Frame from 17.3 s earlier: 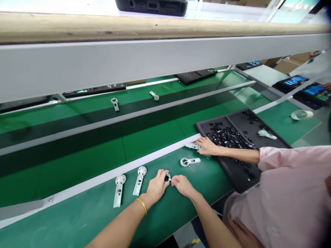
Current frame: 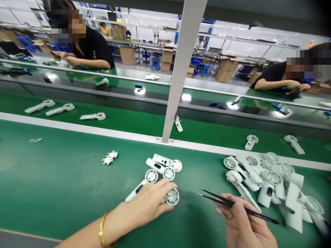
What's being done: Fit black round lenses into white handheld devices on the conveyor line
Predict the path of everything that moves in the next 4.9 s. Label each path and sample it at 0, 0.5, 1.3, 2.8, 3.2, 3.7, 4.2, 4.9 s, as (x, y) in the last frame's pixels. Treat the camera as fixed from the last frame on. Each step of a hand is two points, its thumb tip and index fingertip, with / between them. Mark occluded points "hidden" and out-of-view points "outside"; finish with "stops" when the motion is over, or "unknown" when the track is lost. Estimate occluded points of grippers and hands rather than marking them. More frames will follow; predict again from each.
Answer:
white handheld device with round grille head: (168, 198) (160, 193) (162, 197) stops
black tweezers: (238, 206) (197, 204) (189, 208) (189, 209) (188, 211) (187, 212) (180, 205) (196, 186)
left hand: (171, 208)/(178, 189) (161, 202)/(167, 183) (163, 204)/(168, 184) (163, 204)/(168, 186) (162, 203)/(168, 185) (161, 203)/(168, 185) (163, 198)/(170, 186) (162, 203)/(169, 185)
right hand: (237, 202)/(234, 201) (191, 202)/(187, 201) (182, 207)/(177, 203) (182, 205)/(177, 203) (182, 207)/(177, 206) (181, 208)/(176, 207) (174, 204)/(166, 200) (191, 185)/(186, 186)

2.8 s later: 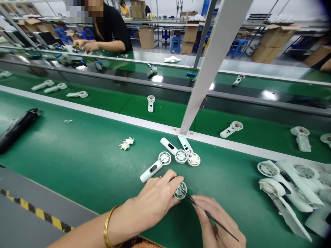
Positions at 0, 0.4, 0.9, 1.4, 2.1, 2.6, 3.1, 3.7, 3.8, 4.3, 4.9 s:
black tweezers: (210, 216) (210, 219) (208, 220) (200, 209) (220, 189) (228, 226) (215, 224) (207, 191) (204, 192) (191, 212) (208, 204)
left hand: (176, 198)/(184, 181) (176, 197)/(184, 180) (174, 197)/(184, 180) (177, 193)/(185, 182) (176, 197)/(185, 181) (176, 198)/(185, 179) (178, 196)/(186, 179) (180, 200)/(181, 187) (179, 200)/(181, 188) (179, 198)/(181, 184) (179, 201)/(181, 184)
right hand: (200, 208)/(195, 205) (201, 211)/(195, 210) (200, 211)/(194, 210) (192, 205)/(183, 199) (213, 187)/(206, 187) (211, 219)/(207, 209) (204, 216)/(195, 206) (198, 192)/(188, 195) (197, 192)/(187, 195) (197, 224)/(185, 213) (201, 202)/(191, 198)

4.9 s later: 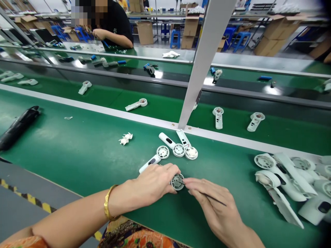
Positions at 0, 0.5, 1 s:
black tweezers: (203, 193) (192, 211) (200, 216)
right hand: (196, 191)/(187, 187) (192, 205)/(182, 197) (194, 211)/(186, 199)

